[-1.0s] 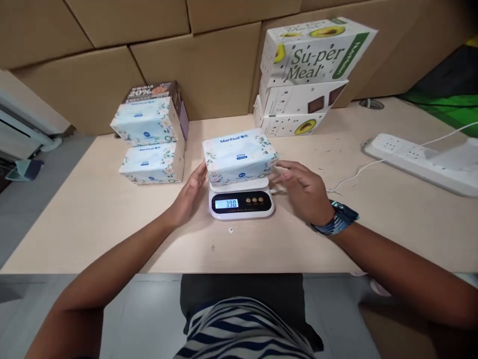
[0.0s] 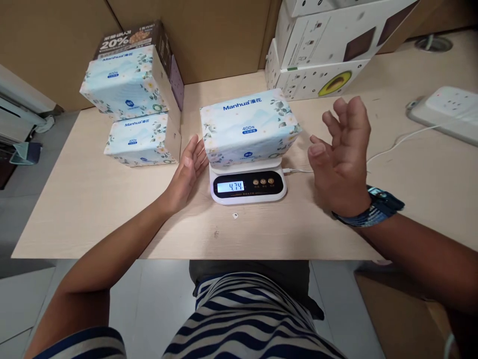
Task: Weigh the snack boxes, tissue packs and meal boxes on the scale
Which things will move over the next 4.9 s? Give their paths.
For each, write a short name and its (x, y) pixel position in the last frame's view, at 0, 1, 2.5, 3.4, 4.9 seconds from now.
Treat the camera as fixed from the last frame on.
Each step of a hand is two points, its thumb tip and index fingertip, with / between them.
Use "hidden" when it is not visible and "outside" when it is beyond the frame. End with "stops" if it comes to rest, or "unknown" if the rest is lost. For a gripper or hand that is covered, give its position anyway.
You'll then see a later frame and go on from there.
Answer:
blue and white floral tissue pack: (248, 129) (246, 130) (100, 138) (109, 128) (107, 115)
avocado Super Meal box: (336, 5) (336, 5) (336, 5) (336, 5) outside
left hand: (182, 154)/(200, 132) (223, 236)/(212, 151) (92, 143)/(105, 141) (124, 155)/(110, 143) (189, 119)/(189, 133)
right hand: (305, 158)/(351, 99) (291, 185)/(289, 125) (144, 161)/(121, 122) (165, 155)/(140, 98) unknown

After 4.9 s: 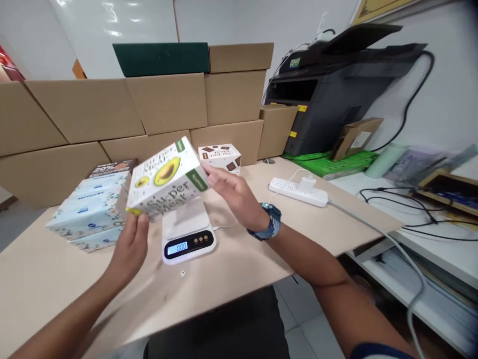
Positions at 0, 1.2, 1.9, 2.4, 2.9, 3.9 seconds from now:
avocado Super Meal box: (166, 179) (191, 208) (191, 208) (191, 208) (191, 208) hidden
left hand: (151, 209)/(153, 215) (150, 230)/(167, 219) (142, 233)/(166, 224) stops
right hand: (206, 174)/(192, 163) (229, 209)/(225, 200) (231, 205)/(229, 195) (230, 205)/(229, 196) (228, 206)/(228, 198) unknown

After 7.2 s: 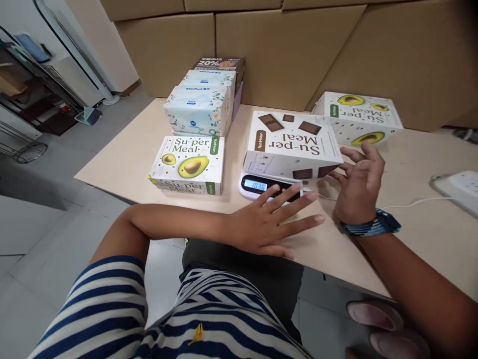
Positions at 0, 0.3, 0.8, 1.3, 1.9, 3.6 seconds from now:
chocolate Super Meal box: (291, 145) (291, 145) (291, 145) (289, 134) (293, 133) (177, 126)
left hand: (293, 247)/(322, 213) (292, 222)/(303, 176) (291, 186)/(278, 137) (275, 153)/(246, 129) (284, 154)/(252, 127) (92, 209)/(97, 133)
right hand: (364, 163)/(358, 144) (380, 159)/(357, 150) (390, 165)/(352, 151) (377, 153)/(345, 137) (383, 149)/(347, 134) (268, 260)/(250, 152)

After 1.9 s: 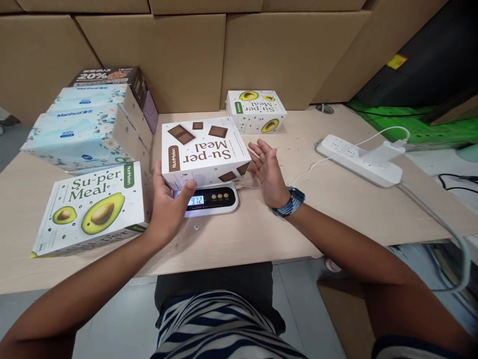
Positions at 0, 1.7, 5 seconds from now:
chocolate Super Meal box: (203, 152) outside (64, 200)
avocado Super Meal box: (255, 111) (255, 111) (209, 154)
right hand: (274, 147)/(253, 135) (185, 358)/(134, 212) (250, 165)/(253, 143)

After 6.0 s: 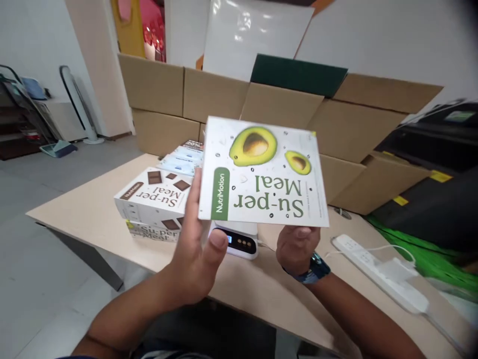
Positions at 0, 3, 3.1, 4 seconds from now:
avocado Super Meal box: (263, 173) (276, 189) (279, 205) (249, 202)
left hand: (218, 229)/(204, 171) (224, 234)/(219, 181) unknown
right hand: (285, 227)/(283, 186) (327, 248)/(298, 192) (321, 255)/(313, 206) (271, 243)/(279, 212)

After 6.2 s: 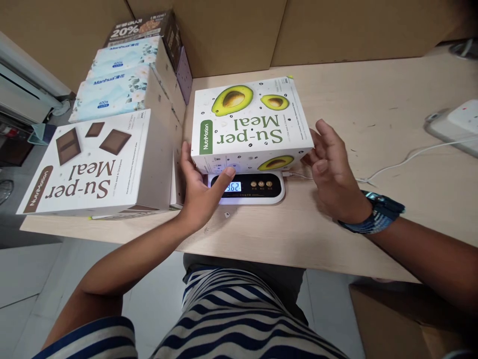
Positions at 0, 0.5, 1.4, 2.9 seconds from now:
avocado Super Meal box: (250, 125) (249, 124) (249, 124) (348, 86)
left hand: (234, 169)/(186, 135) (236, 170)/(189, 137) (233, 169)/(193, 140) (288, 178)/(255, 107)
right hand: (312, 169)/(318, 121) (310, 167)/(317, 120) (301, 168)/(312, 118) (446, 148)/(450, 50)

